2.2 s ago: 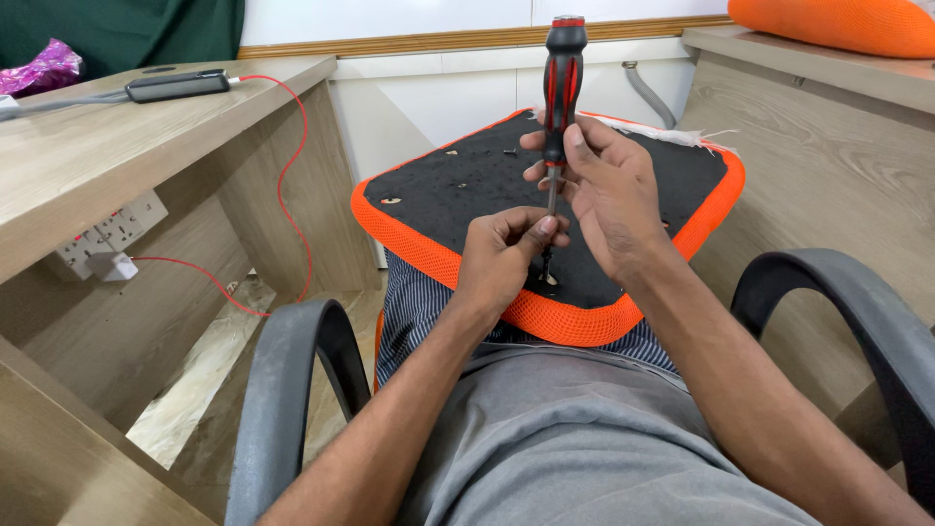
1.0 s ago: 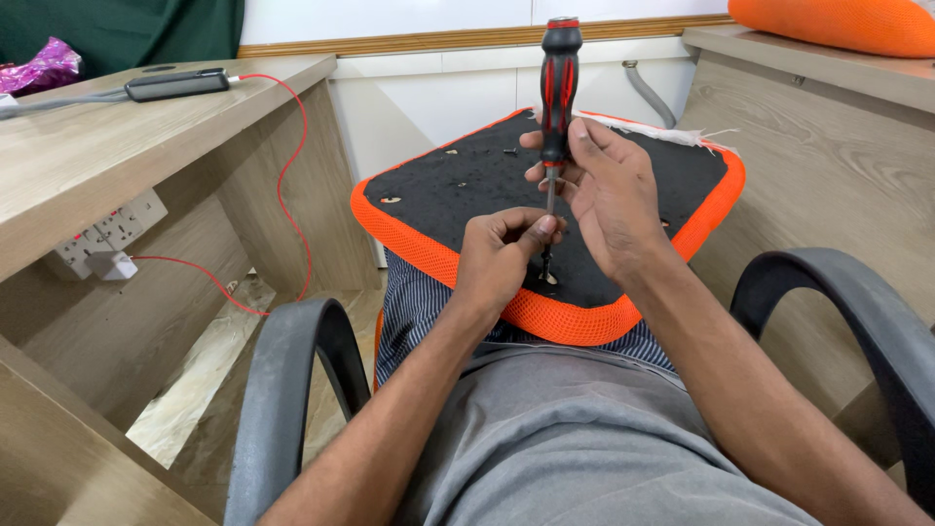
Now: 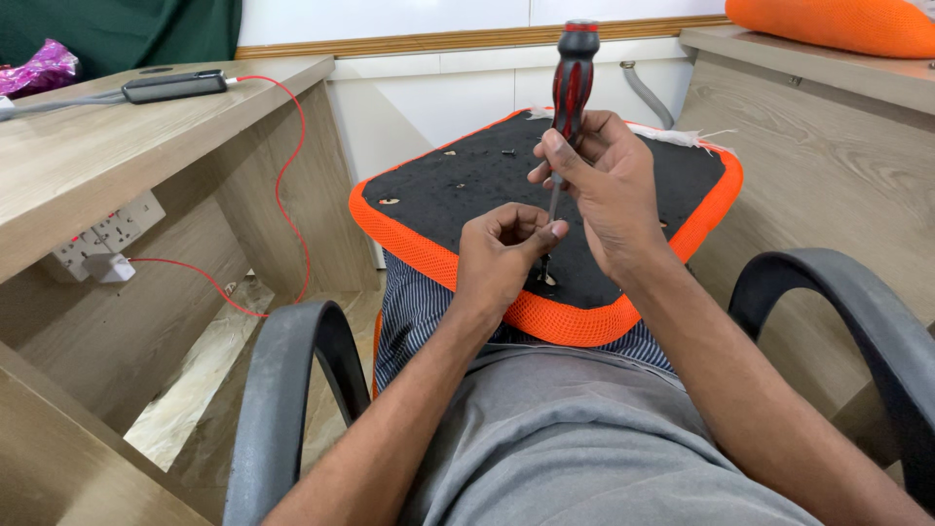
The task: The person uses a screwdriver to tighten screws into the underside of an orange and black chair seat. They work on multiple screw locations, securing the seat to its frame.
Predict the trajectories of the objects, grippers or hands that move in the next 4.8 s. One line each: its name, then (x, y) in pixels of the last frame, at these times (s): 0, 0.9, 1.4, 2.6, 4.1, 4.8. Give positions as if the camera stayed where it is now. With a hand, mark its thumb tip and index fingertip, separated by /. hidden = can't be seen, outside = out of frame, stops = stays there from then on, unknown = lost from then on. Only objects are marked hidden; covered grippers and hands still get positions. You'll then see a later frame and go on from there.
right hand: (553, 134)/(555, 123) (589, 117)/(545, 118) (564, 127)/(544, 124) (551, 135)/(545, 127) (564, 129)/(544, 122) (576, 122)/(538, 123)

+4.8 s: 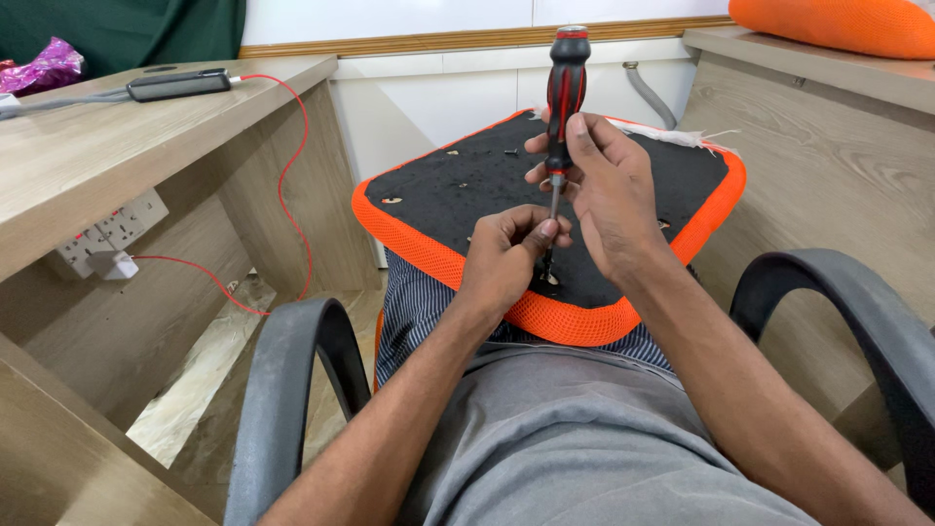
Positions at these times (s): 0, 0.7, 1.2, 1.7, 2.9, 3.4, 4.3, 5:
right hand: (580, 120)/(542, 121) (574, 122)/(544, 121) (554, 131)/(541, 126) (558, 130)/(535, 128) (568, 125)/(544, 123) (575, 124)/(544, 121) (559, 130)/(542, 126) (560, 131)/(539, 125)

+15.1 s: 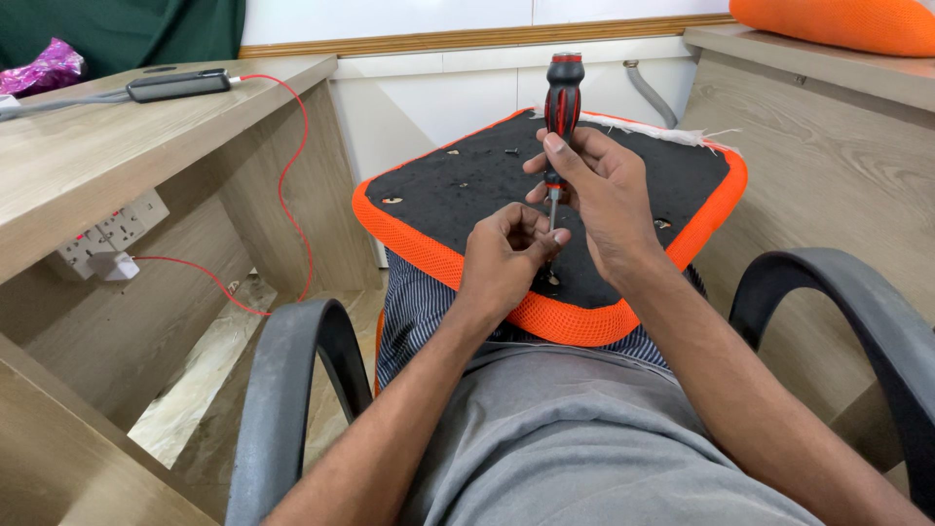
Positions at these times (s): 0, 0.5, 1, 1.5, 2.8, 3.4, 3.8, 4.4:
right hand: (554, 140)/(538, 140) (555, 139)/(538, 144) (550, 141)/(538, 146) (548, 141)/(538, 147) (552, 139)/(533, 147) (589, 126)/(537, 128) (578, 133)/(539, 134) (602, 124)/(549, 122)

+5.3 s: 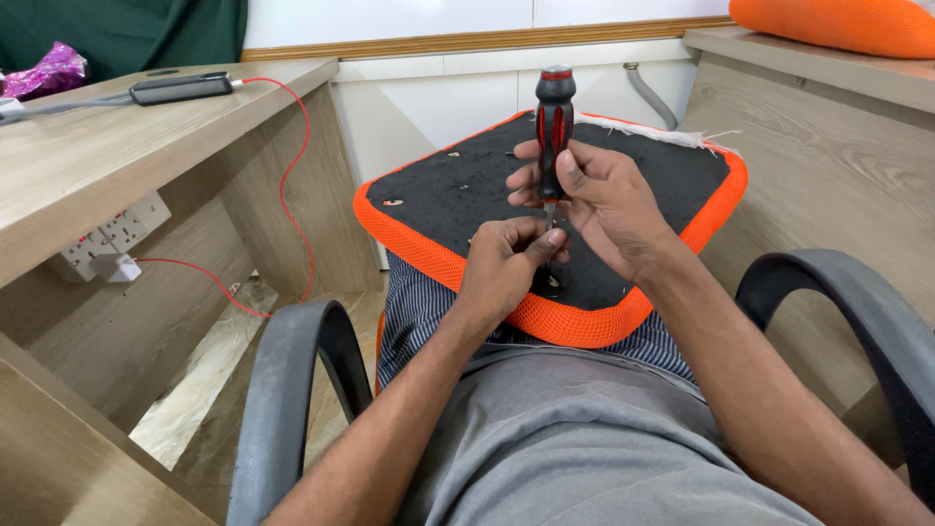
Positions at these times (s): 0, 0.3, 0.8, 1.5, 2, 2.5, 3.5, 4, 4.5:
red and black screwdriver: (551, 174) (552, 174) (559, 176) (585, 162) (663, 163) (672, 181) (671, 169) (682, 173) (687, 175)
orange and black chair seat: (546, 213) (546, 213) (546, 213) (546, 213) (546, 213) (551, 213) (536, 206) (533, 198) (546, 198)
left hand: (562, 232)/(566, 248) (559, 234)/(568, 243) (562, 235)/(571, 245) (556, 217)/(566, 220) (459, 210)/(462, 198) (443, 277)/(466, 232) (408, 222)/(396, 233) (397, 221)/(370, 228) (381, 223)/(370, 226)
right hand: (560, 151)/(523, 155) (541, 166)/(535, 161) (563, 169)/(536, 157) (589, 146)/(579, 135) (669, 149)/(671, 145) (678, 165)/(694, 163) (678, 153)/(683, 148) (700, 155)/(699, 161) (698, 162)/(718, 169)

